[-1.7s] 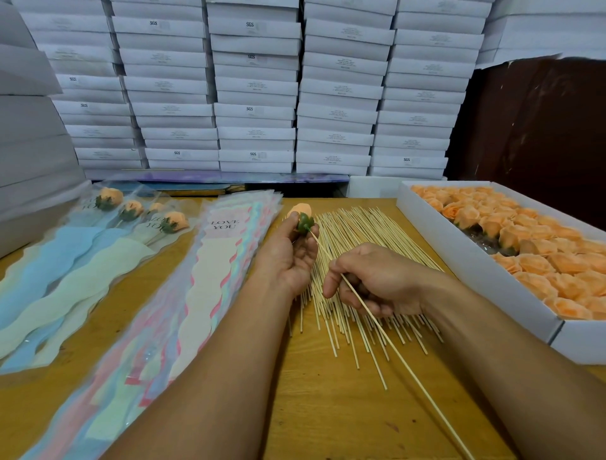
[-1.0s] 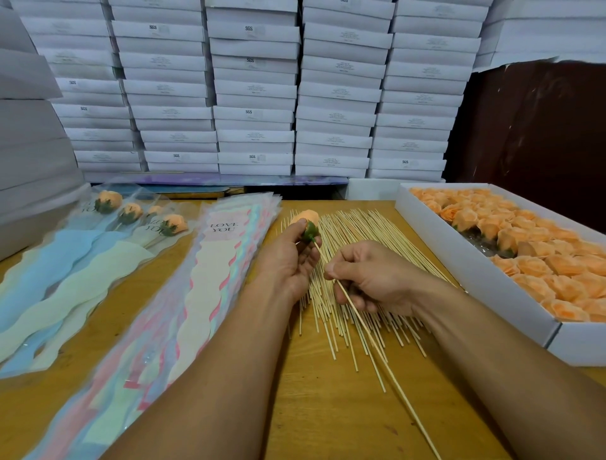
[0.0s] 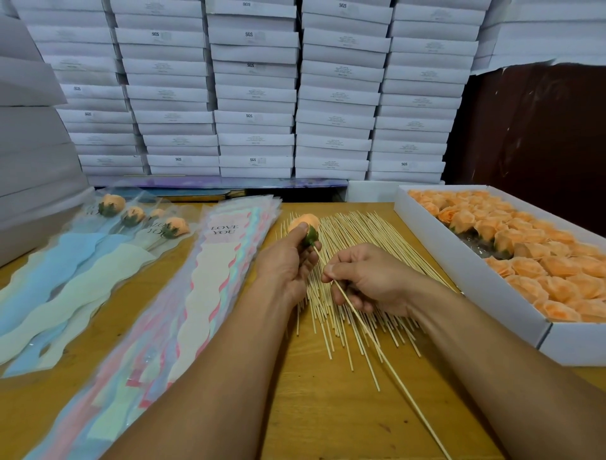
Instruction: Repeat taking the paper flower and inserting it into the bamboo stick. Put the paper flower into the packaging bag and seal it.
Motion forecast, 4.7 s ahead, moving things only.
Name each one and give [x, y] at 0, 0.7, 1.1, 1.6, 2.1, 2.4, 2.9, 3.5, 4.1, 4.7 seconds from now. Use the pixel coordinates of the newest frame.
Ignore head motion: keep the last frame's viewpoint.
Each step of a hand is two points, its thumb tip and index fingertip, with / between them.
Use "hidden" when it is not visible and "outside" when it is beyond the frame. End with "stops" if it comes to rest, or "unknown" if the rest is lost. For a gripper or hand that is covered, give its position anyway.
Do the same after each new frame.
orange paper flower: [306, 229] [324, 219] [322, 221] [321, 220] [314, 226] [332, 195] [330, 210] [316, 200] [309, 205] [329, 209]
bamboo stick: [377, 347] [387, 340] [385, 339] [385, 340] [414, 331] [394, 324] [398, 331] [406, 327] [409, 326] [422, 323]
pale green LOVE YOU packaging bag: [206, 289] [206, 289] [229, 222] [229, 224] [226, 309] [268, 349] [310, 391] [348, 348] [337, 341] [320, 356]
left hand: [306, 227]/[310, 235] [256, 229]/[262, 231] [238, 238]/[217, 231] [226, 255]/[226, 253] [250, 226]/[243, 227] [301, 244]/[299, 243] [349, 278]/[338, 273] [293, 212]/[297, 231] [294, 220]/[319, 240] [306, 250]/[316, 255]
right hand: [326, 269]/[324, 281] [338, 253]/[335, 265] [337, 255]/[334, 267] [337, 255]/[333, 267] [338, 251]/[336, 264] [343, 237]/[338, 245] [342, 245]/[338, 254] [339, 242]/[334, 251] [336, 246]/[333, 257] [348, 238]/[345, 249]

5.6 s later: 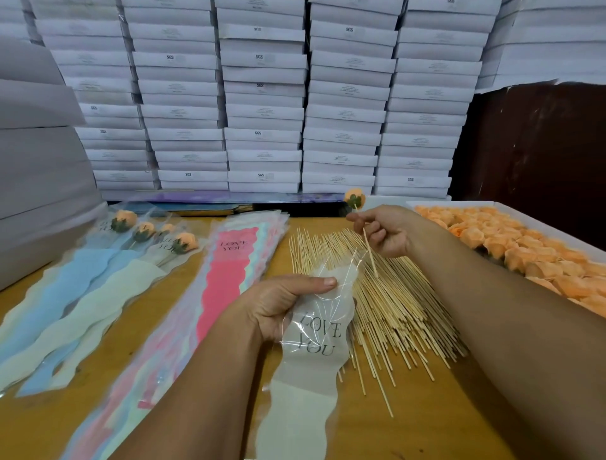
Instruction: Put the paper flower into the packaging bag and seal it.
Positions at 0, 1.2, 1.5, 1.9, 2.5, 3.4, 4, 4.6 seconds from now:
orange paper flower: [354, 198] [369, 179] [358, 177] [349, 166] [361, 196] [358, 223] [348, 234] [359, 238]
bamboo stick: [369, 248] [351, 249] [346, 251] [324, 255] [324, 285] [323, 306] [334, 313] [337, 321]
pale green LOVE YOU packaging bag: [303, 394] [305, 392] [309, 389] [315, 386] [303, 391] [303, 394] [306, 384] [303, 381]
left hand: [340, 296]/[348, 299] [341, 303]/[349, 299] [332, 289]/[343, 293] [330, 280]/[338, 281] [334, 287]/[347, 289] [341, 285]/[353, 287] [340, 279]/[356, 284] [327, 266]/[342, 270]
right hand: [353, 219]/[346, 217] [362, 207]/[354, 204] [344, 213]/[341, 216] [324, 230]/[322, 233] [355, 208]/[337, 230] [352, 220]/[352, 229] [346, 225]/[338, 241] [362, 236]/[357, 245]

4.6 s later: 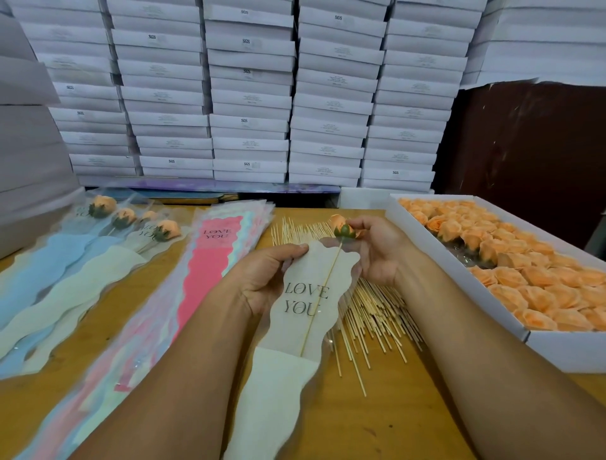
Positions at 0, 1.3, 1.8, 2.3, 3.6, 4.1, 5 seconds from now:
orange paper flower: [341, 228] [324, 254] [315, 278] [345, 256] [289, 220] [304, 212] [356, 200]
bamboo stick: [317, 308] [304, 330] [294, 331] [334, 295] hidden hidden hidden
pale green LOVE YOU packaging bag: [282, 365] [280, 368] [277, 373] [308, 359] [295, 337] [307, 330] [318, 316]
left hand: [309, 254]/[323, 258] [298, 239]/[309, 242] [304, 242]/[310, 244] [336, 245]/[328, 272] [304, 263]/[300, 255] [307, 246]/[310, 256] [329, 309]/[318, 292]
right hand: [344, 225]/[339, 234] [328, 207]/[322, 243] [317, 268]/[316, 274] [343, 249]/[337, 225] [305, 334]/[312, 359] [298, 323]/[300, 337] [319, 278]/[309, 290]

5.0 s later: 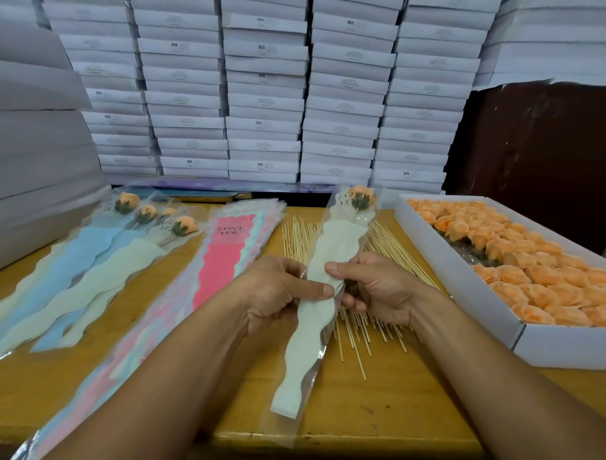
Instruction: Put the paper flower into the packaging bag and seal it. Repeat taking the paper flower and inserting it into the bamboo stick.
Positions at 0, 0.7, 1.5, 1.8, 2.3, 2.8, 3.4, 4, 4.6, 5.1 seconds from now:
orange paper flower: [360, 197] [227, 172] [133, 197] [119, 200] [128, 202] stops
pale green LOVE YOU packaging bag: [320, 299] [180, 246] [68, 261] [56, 272] [57, 275] [103, 239] stops
left hand: [333, 298]/[324, 284] [193, 248]/[192, 238] [87, 268]/[78, 261] [80, 273]/[59, 268] [74, 260]/[49, 259] [210, 217]/[195, 211] [319, 237]/[315, 237] [318, 241]/[314, 239] [322, 243]/[318, 241] [323, 245]/[318, 243]
right hand: [324, 269]/[316, 281] [328, 257]/[317, 279] [327, 263]/[317, 282] [326, 264]/[317, 281] [329, 263]/[318, 278] [331, 261]/[320, 275] [333, 262]/[325, 272] [375, 238]/[376, 244] [478, 277]/[452, 258] [468, 270]/[468, 262]

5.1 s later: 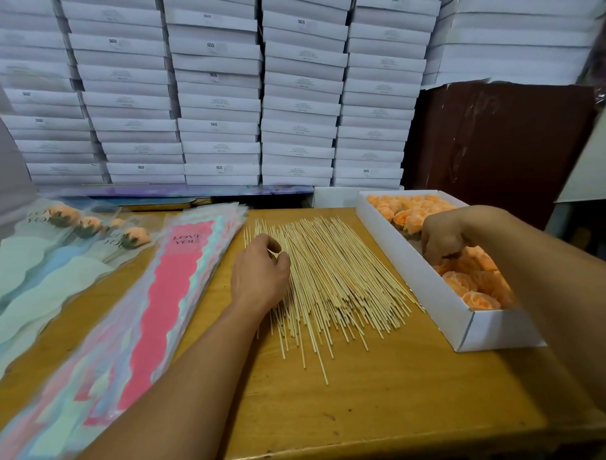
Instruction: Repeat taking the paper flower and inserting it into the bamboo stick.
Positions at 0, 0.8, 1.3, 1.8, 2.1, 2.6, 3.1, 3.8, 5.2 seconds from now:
orange paper flower: [443, 265] [366, 214] [300, 251] [264, 237] stops
bamboo stick: hidden hidden hidden hidden hidden [323, 280] [341, 322] [342, 344] [336, 348]
left hand: [283, 248]/[278, 247] [275, 249]/[272, 249] [313, 260]/[316, 245] [276, 236]/[267, 236] [277, 236]/[266, 231] [278, 236]/[268, 232] [277, 233]/[258, 222] [263, 232]/[268, 235] [266, 234]/[273, 239]
right hand: [425, 262]/[425, 254] [364, 198]/[362, 202] [303, 244]/[303, 246] [303, 248]/[312, 246] [311, 246]/[308, 243] [317, 247]/[319, 256] [314, 247]/[303, 255] [294, 264]/[286, 274] [287, 271]/[274, 276]

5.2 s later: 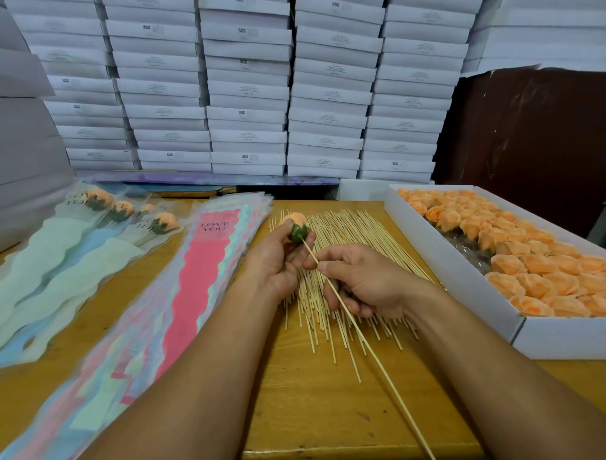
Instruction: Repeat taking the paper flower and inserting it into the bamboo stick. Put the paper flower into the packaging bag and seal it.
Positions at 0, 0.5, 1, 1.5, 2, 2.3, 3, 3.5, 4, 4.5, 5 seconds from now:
orange paper flower: [295, 227] [304, 226] [307, 231] [311, 238] [323, 220] [320, 221] [313, 228] [316, 224] [342, 200] [336, 204] [322, 213]
bamboo stick: [366, 345] [362, 346] [364, 349] [362, 350] [374, 339] [383, 339] [380, 338] [378, 338] [344, 333] [348, 335] [343, 337]
pink LOVE YOU packaging bag: [191, 289] [191, 289] [191, 289] [191, 289] [191, 289] [191, 289] [193, 301] [201, 303] [299, 375] [304, 360] [305, 345]
left hand: [296, 224]/[302, 230] [309, 227]/[309, 231] [312, 231]/[300, 232] [316, 235]/[306, 231] [295, 227]/[290, 231] [262, 232]/[267, 230] [214, 246]/[207, 242] [229, 223]/[222, 224] [296, 270]/[298, 277] [301, 220]/[248, 217] [290, 224]/[302, 244]
right hand: [318, 263]/[304, 267] [318, 260]/[313, 272] [322, 264]/[317, 277] [320, 259]/[312, 275] [333, 247]/[322, 256] [334, 248]/[321, 256] [331, 255]/[318, 263] [331, 252]/[321, 264] [338, 233]/[330, 241] [335, 238]/[326, 249] [328, 252]/[315, 263]

